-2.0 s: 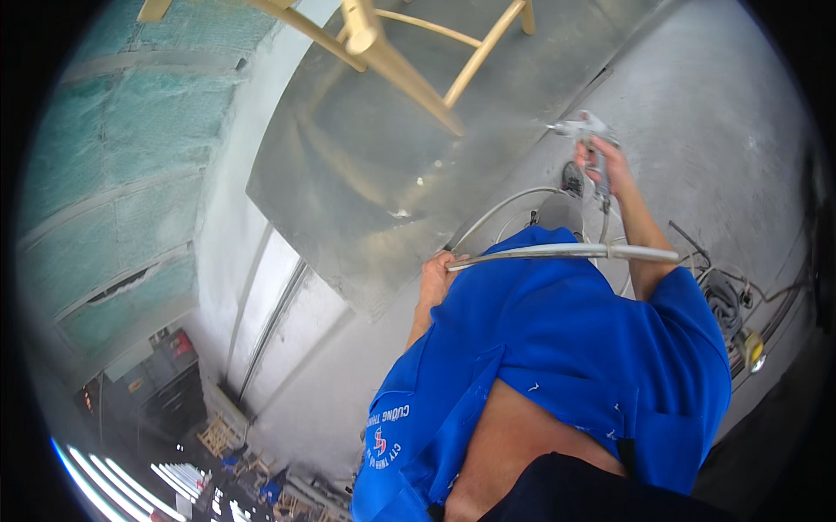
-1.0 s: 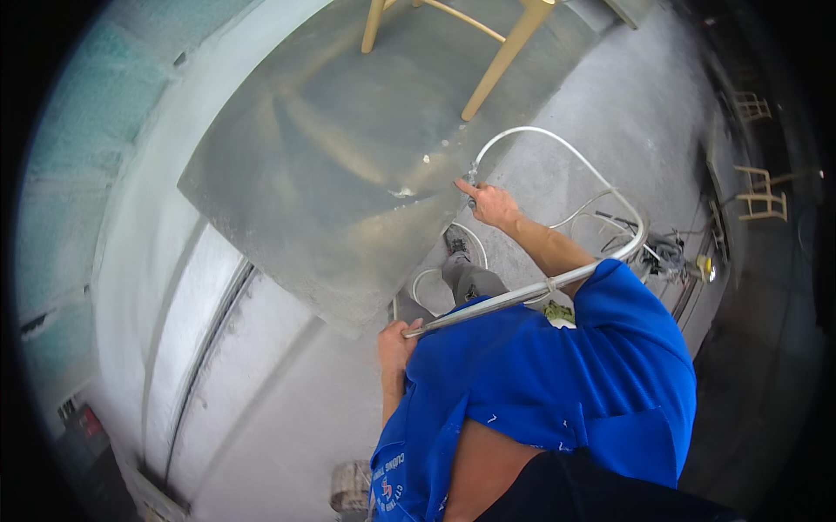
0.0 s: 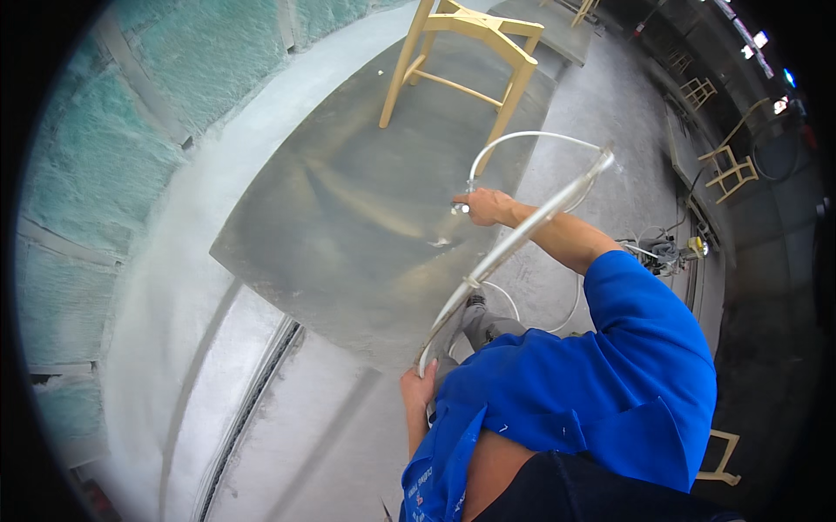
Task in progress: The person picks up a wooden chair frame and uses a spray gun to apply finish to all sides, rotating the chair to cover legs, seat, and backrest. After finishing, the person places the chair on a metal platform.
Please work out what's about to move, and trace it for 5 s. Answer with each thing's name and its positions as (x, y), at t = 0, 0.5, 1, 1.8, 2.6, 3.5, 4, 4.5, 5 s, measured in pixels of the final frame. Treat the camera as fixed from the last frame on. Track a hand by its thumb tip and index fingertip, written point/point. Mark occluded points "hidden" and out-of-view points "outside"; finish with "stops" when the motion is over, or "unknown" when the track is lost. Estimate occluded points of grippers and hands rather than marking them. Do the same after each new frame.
metal spray gun: (464, 204) (504, 108) (469, 71) (429, 140) (456, 76) (470, 94) (533, 24) outside outside
white spray hose: (529, 228) (618, 282) (596, 244) (575, 233) (547, 227) (562, 236) (610, 233) (607, 139) (621, 143)
left hand: (434, 361)/(428, 369) (445, 349)/(438, 354) (466, 337)/(458, 346) (485, 343)/(484, 356) (448, 325)/(445, 343) (442, 316)/(434, 328) (482, 285)/(475, 292) (564, 213)/(554, 218) (559, 194)/(552, 200)
right hand: (477, 209)/(456, 198) (517, 122)/(488, 90) (482, 98)/(451, 68) (443, 153)/(422, 137) (457, 85)/(452, 65) (473, 106)/(464, 85) (537, 46)/(528, 8) outside outside

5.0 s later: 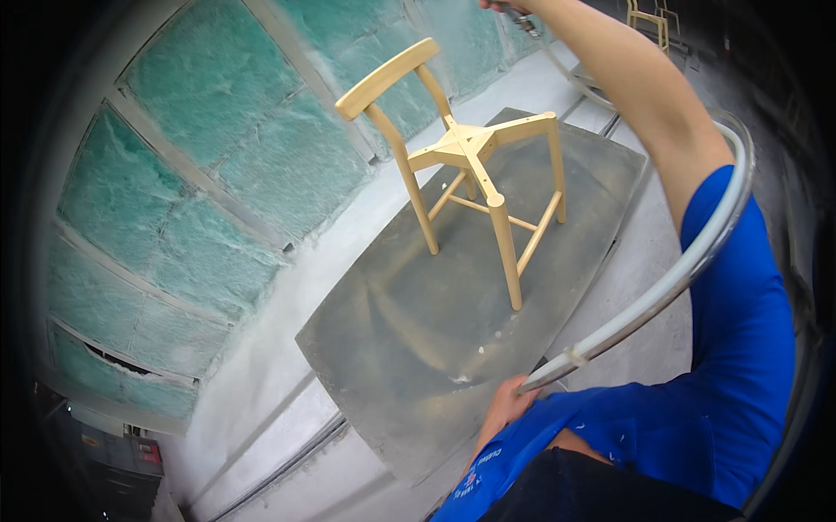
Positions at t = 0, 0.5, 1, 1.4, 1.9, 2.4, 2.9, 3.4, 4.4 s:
metal spray gun: (515, 12) (465, 31) (512, 29) (532, 72) (537, 29) (560, 23) (555, 63) (535, 71) (540, 124)
white spray hose: (673, 286) (709, 271) (692, 222) (671, 152) (664, 144) (688, 152) (641, 139) (628, 162) (632, 191)
left hand: (541, 385)/(535, 389) (545, 336)/(535, 338) (545, 327)/(539, 329) (593, 279)/(591, 280) (608, 279)/(608, 277) (605, 273)/(603, 276) (616, 237)/(614, 241) (636, 224)/(635, 227) (645, 242)/(648, 252)
right hand: outside (451, 45)/(464, 59) (498, 45)/(481, 35) (537, 79)/(512, 71) (541, 41)/(519, 26) (566, 33)/(542, 17) (556, 66)/(538, 55) (526, 63)/(525, 70) (535, 120)/(533, 126)

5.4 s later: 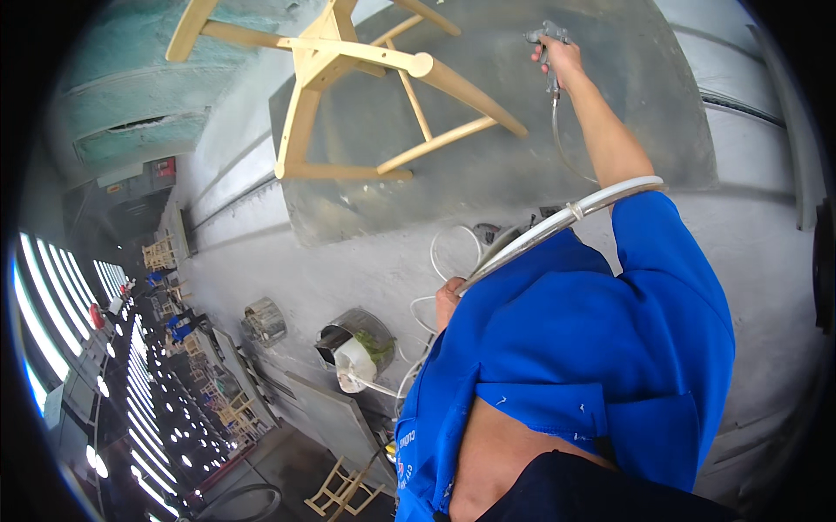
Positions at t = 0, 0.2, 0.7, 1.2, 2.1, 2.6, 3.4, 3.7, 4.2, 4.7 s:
metal spray gun: (551, 44) (563, 43) (616, 111) (546, 171) (528, 208) (566, 194) (253, 211) outside hidden (139, 71)
white spray hose: (581, 206) (594, 225) (609, 247) (548, 297) (494, 335) (487, 290) (417, 289) (389, 258) (435, 270) (483, 288)
left hand: (476, 287)/(468, 288) (469, 286)/(461, 291) (478, 278)/(461, 288) (450, 294)/(436, 304) (414, 308)/(404, 313) (399, 274)/(395, 274) (349, 280)/(345, 281) (318, 276)/(319, 272) (327, 267)/(328, 264) (338, 268)/(339, 262)
right hand: (540, 34)/(536, 38) (548, 30)/(545, 38) (607, 101)/(605, 108) (539, 167)/(533, 167) (535, 208)/(527, 174) (545, 171)/(556, 167) (237, 210)/(248, 179) outside unknown

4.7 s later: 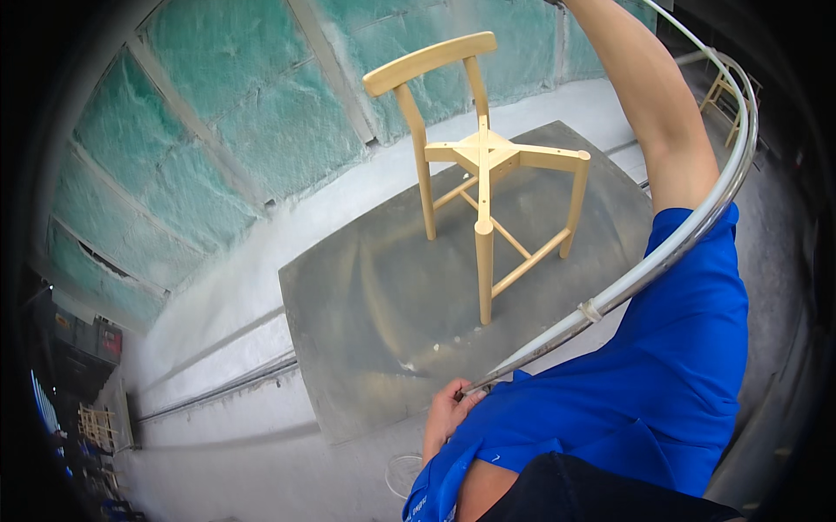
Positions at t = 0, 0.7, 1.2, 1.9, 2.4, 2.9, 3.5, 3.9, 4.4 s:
metal spray gun: (542, 51) (257, 163) (240, 408) (222, 464) (200, 457) (222, 497) outside (206, 516) (188, 490)
white spray hose: (653, 266) (596, 299) (408, 415) (351, 453) (298, 461) (234, 438) (187, 490) (174, 464) (173, 442)
left hand: (481, 393)/(476, 390) (431, 437)/(427, 433) (381, 487)/(376, 485) (359, 506)/(358, 507) (302, 484)/(300, 486) (278, 496)/(276, 493) outside (303, 521)/(310, 521) (249, 520)/(254, 520)
right hand: outside (241, 180)/(250, 175) (241, 421)/(219, 389) (224, 477)/(211, 457) (207, 464)/(194, 458) (228, 501)/(220, 499) outside (210, 516)/(205, 521) (192, 494)/(186, 493)

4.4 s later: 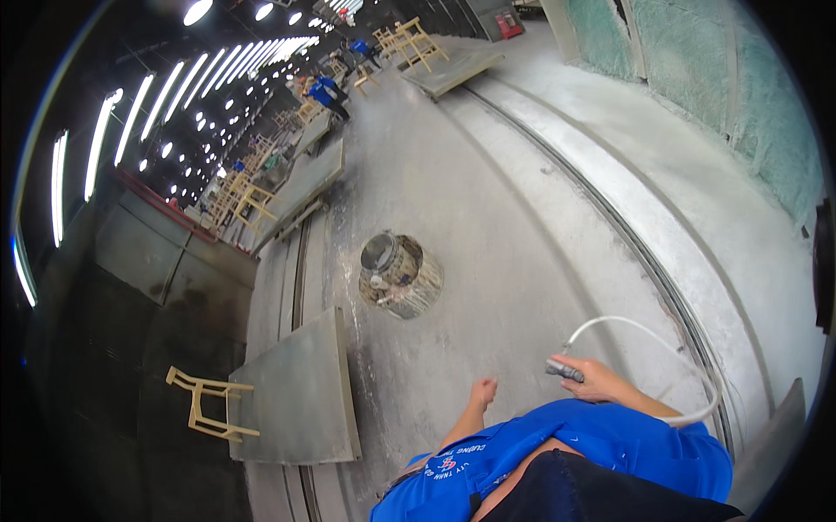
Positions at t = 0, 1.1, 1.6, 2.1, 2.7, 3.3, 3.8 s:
metal spray gun: (564, 369) (461, 300) (484, 235) (520, 211) (468, 188) (440, 186) (440, 183)
white spray hose: (673, 347) (572, 260) (570, 195) (554, 192) (497, 159) (466, 148) (467, 140)
left hand: (496, 381)/(497, 385) (454, 368)/(452, 373) (477, 310)/(476, 316) (483, 276)/(481, 280) unknown
right hand: (561, 386)/(550, 359) (456, 310)/(452, 296) (481, 241)/(480, 232) (515, 212)/(520, 208) (465, 191)/(470, 187) (438, 191)/(440, 185) (438, 187)/(438, 181)

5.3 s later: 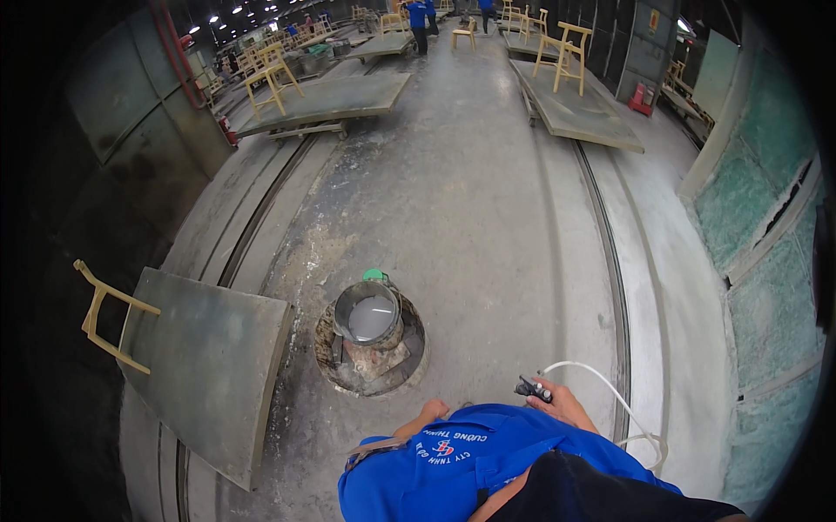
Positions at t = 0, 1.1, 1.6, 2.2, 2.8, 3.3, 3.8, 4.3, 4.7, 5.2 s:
metal spray gun: (533, 390) (534, 385) (535, 382) (536, 381) (535, 377) (535, 376) (536, 373) (538, 371) (538, 372) (595, 328)
white spray hose: (617, 394) (617, 389) (619, 386) (619, 384) (618, 379) (618, 376) (619, 374) (616, 364) (616, 363) hidden
right hand: (528, 400)/(533, 381) (528, 396)/(533, 378) (529, 393)/(533, 374) (530, 390)/(534, 372) (529, 386)/(534, 369) (528, 385)/(532, 368) (530, 383)/(533, 366) (533, 380)/(536, 363) (534, 381)/(535, 363) (593, 330)/(588, 311)

